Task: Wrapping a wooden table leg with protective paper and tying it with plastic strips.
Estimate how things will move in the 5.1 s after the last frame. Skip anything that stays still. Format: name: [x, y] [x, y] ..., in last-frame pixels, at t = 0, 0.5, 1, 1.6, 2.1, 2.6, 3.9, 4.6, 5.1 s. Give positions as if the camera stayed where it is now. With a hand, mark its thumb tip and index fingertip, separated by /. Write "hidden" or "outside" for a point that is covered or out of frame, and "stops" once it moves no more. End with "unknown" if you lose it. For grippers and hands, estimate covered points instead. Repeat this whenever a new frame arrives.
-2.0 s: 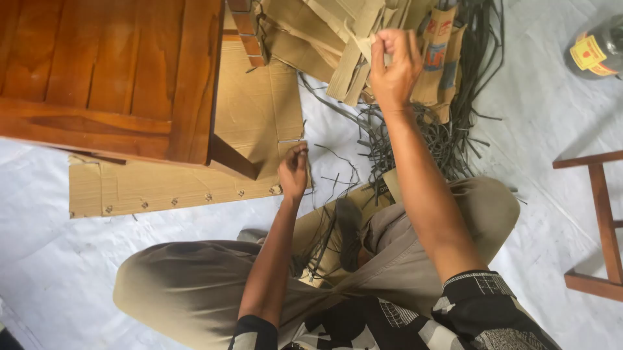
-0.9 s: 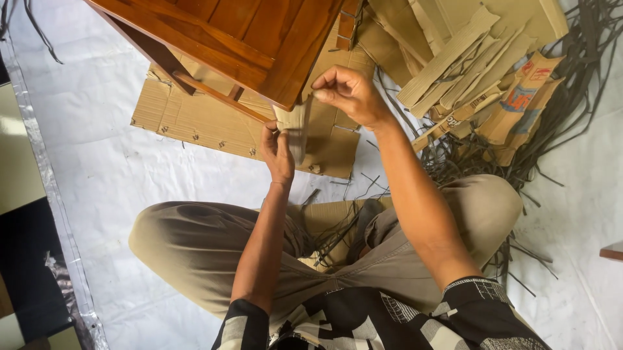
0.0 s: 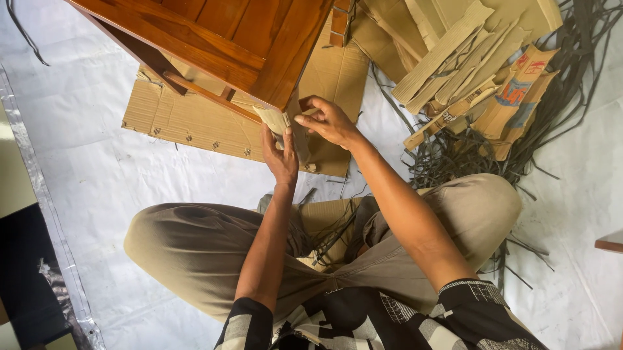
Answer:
tan cardboard wrapping piece: [283, 126] [283, 126] [283, 126] [286, 130] [285, 141] stops
black plastic strip: hidden hidden hidden hidden hidden hidden [434, 161] [354, 174] [337, 159]
left hand: [289, 129]/[266, 115] [297, 134]/[264, 120] [292, 136]/[266, 123] [289, 158]/[271, 151] [319, 177]/[323, 185] [357, 196]/[354, 202] [361, 194]/[358, 197] [344, 158]/[348, 163] [339, 158]/[340, 160]
right hand: [296, 120]/[297, 108] [297, 128]/[298, 112] [296, 137]/[299, 117] [301, 145]/[303, 124] [332, 156]/[336, 142] [385, 176]/[388, 171] [428, 169]/[433, 162] [358, 184]/[357, 180] [337, 166]/[336, 162]

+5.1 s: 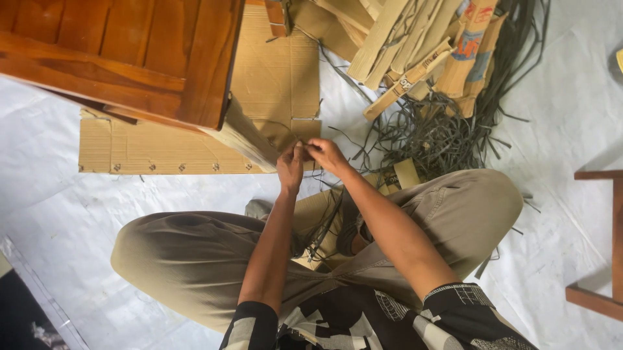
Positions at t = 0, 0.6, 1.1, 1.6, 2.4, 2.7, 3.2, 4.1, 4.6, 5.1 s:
tan cardboard wrapping piece: [247, 138] [243, 134] [240, 132] [229, 134] [231, 144] [224, 147] [222, 148] [202, 145] stops
black plastic strip: [300, 143] [255, 130] [247, 115] [239, 121] hidden hidden [196, 148] [234, 139] [232, 143] [240, 153]
left hand: [300, 142]/[304, 143] [248, 139]/[212, 133] [241, 138]/[207, 127] [239, 138]/[206, 124] [201, 111]/[215, 104] [198, 112]/[204, 107] [205, 140]/[213, 141] [235, 134]/[229, 132] [237, 139]/[234, 139] [239, 149]/[238, 147]
right hand: [303, 150]/[301, 146] [248, 137]/[241, 122] [250, 120]/[244, 119] [230, 139]/[230, 122] [214, 136]/[233, 118] [215, 137]/[231, 117] [214, 131]/[233, 110] [244, 142]/[240, 140] [246, 153]/[245, 158] [232, 144]/[230, 141]

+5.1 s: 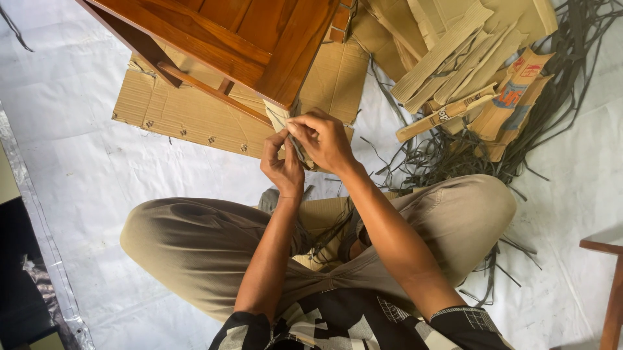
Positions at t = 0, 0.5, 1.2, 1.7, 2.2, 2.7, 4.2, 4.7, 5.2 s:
black plastic strip: [292, 138] [290, 132] [289, 128] [289, 131] [291, 135] [290, 133] [289, 129] stops
right hand: [291, 127]/[288, 124] [284, 125]/[282, 128] [295, 130]/[292, 128] [304, 138]/[296, 132] [305, 142]/[298, 139] [298, 140]/[296, 133] [291, 138]/[293, 140] stops

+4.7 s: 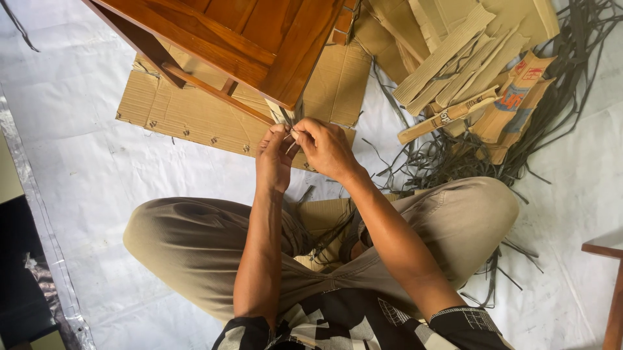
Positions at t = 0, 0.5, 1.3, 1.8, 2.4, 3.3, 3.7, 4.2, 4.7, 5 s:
left hand: [281, 127]/[285, 128] [285, 129]/[286, 125] [278, 124]/[275, 130] [264, 118]/[265, 120] [260, 116]/[262, 117] [259, 121]/[263, 121] [277, 129]/[281, 131] [278, 128]/[281, 130] [287, 126]/[289, 119] [287, 123]/[289, 122]
right hand: [296, 134]/[295, 135] [296, 135]/[293, 133] [312, 119]/[308, 115] [306, 121]/[304, 114] [300, 113]/[297, 111] [301, 117]/[298, 116] [298, 123]/[292, 121] [292, 130]/[285, 122] [293, 126]/[292, 124] [293, 124]/[296, 122]

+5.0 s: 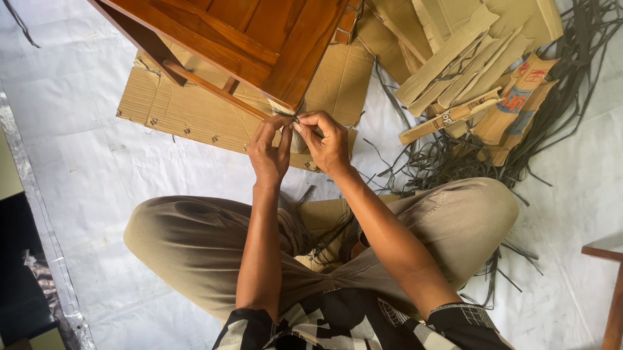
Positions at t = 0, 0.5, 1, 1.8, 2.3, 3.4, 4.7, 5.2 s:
left hand: [290, 123]/[292, 122] [289, 123]/[291, 123] [287, 126]/[289, 124] [277, 118]/[279, 120] [279, 112]/[283, 115] [297, 119]/[293, 114] [360, 187]/[358, 187] [357, 188]/[356, 188]
right hand: [295, 125]/[298, 123] [298, 123]/[294, 120] [298, 128]/[294, 123] [298, 127]/[297, 123] [302, 126]/[302, 128] [302, 135]/[301, 131] [401, 179]/[404, 176] [412, 173]/[411, 168]

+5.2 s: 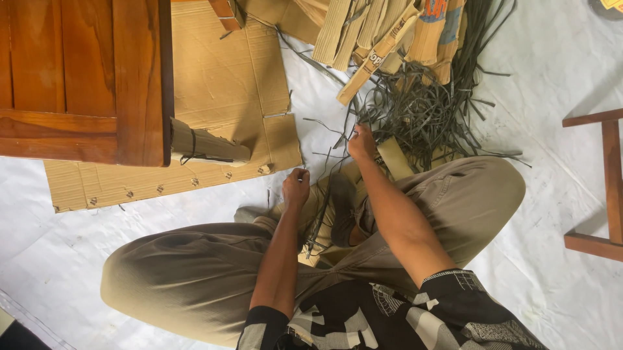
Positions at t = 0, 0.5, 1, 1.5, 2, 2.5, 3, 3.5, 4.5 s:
tan cardboard wrapping piece: [207, 145] [207, 145] [207, 145] [205, 146] [197, 148] [190, 152] [191, 157] [182, 157] [182, 157]
black plastic strip: [351, 133] [270, 144] [269, 153] [239, 130] [212, 126] [208, 146] [247, 171] [179, 161] [187, 181]
left hand: [307, 174]/[307, 173] [273, 146]/[279, 147] [274, 161]/[276, 161] [225, 159]/[183, 166] [213, 153]/[173, 148] [203, 158]/[177, 144] [168, 138]/[180, 137] [166, 153]/[167, 161] [185, 173]/[186, 174]
right hand: [357, 132]/[355, 126] [290, 163]/[283, 162] [264, 146]/[265, 143] [238, 136]/[238, 127] [219, 134]/[213, 126] [190, 167]/[194, 147] [183, 171]/[190, 147] [191, 160]/[196, 139] [209, 165]/[205, 164]

